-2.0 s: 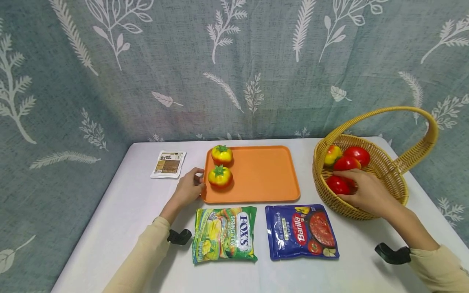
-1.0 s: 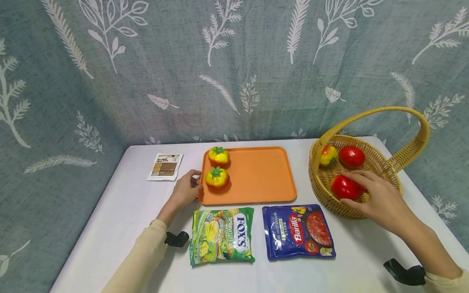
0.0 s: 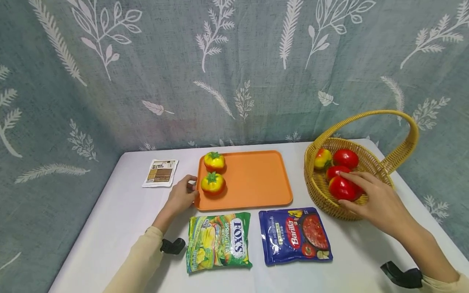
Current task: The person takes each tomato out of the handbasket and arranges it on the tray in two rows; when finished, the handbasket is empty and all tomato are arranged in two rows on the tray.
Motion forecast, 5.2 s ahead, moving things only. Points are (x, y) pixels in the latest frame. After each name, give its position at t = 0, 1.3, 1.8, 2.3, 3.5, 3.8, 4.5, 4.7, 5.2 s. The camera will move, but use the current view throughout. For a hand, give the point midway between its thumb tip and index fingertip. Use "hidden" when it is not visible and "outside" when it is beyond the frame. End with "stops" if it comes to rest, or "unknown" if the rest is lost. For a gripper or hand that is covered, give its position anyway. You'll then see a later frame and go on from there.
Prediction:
red tomato: (344, 188) (337, 185) (327, 186) (315, 183) (287, 173) (281, 171) (267, 167) (264, 165) (258, 161)
right hand: (333, 189) (326, 187) (317, 188) (305, 186) (277, 175) (271, 172) (258, 168) (255, 166) (249, 161)

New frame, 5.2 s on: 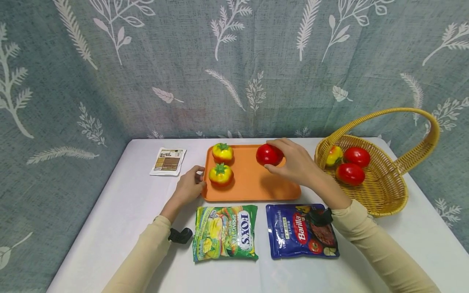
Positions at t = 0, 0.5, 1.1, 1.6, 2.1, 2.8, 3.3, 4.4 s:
red tomato: (270, 155) (262, 153) (256, 151) (251, 151) stops
right hand: (260, 155) (253, 152) (246, 150) (242, 150) (239, 151) (240, 148) (250, 156) (284, 180)

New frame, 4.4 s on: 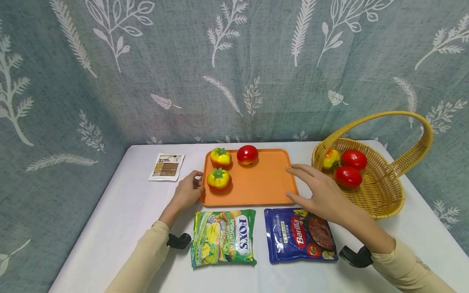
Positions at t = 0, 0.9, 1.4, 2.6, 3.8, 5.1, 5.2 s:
right hand: (280, 183) (303, 183) (317, 180) (341, 167) (340, 172) stops

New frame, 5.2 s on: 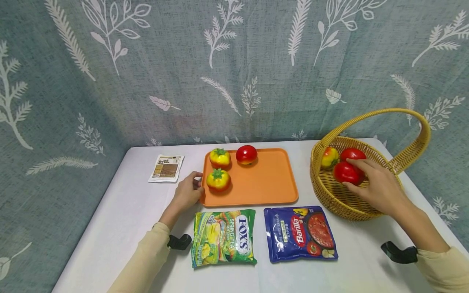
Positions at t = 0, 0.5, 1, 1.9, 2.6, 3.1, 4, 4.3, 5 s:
red tomato: (349, 173) (348, 173) (344, 173) (329, 174) (314, 174) (302, 175) (288, 176) (283, 177) (269, 178)
right hand: (340, 173) (339, 174) (335, 175) (320, 176) (304, 176) (295, 177) (280, 179) (275, 179) (259, 180)

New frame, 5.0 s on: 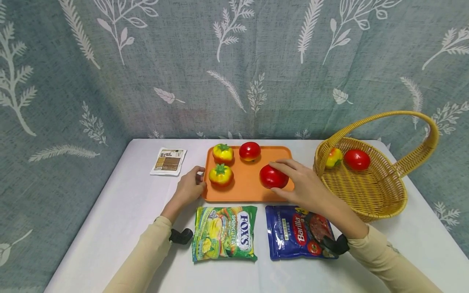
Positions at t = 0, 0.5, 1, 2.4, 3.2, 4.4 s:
red tomato: (274, 177) (264, 177) (258, 178) stops
right hand: (264, 178) (254, 178) (248, 178) (248, 176) (271, 186) (314, 186)

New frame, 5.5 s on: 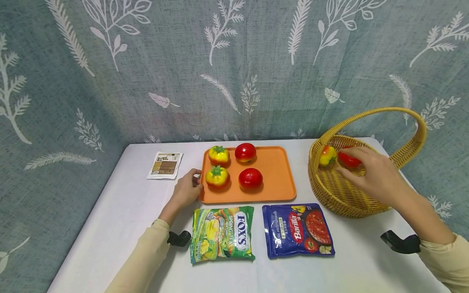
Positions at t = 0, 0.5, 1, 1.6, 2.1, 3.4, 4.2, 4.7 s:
red tomato: (350, 158) (350, 158) (350, 158) (350, 158) (350, 156) (352, 148) (358, 152) (355, 158)
right hand: (333, 161) (337, 151) (339, 145) (340, 144) (342, 150) (342, 148) (347, 151) (344, 158)

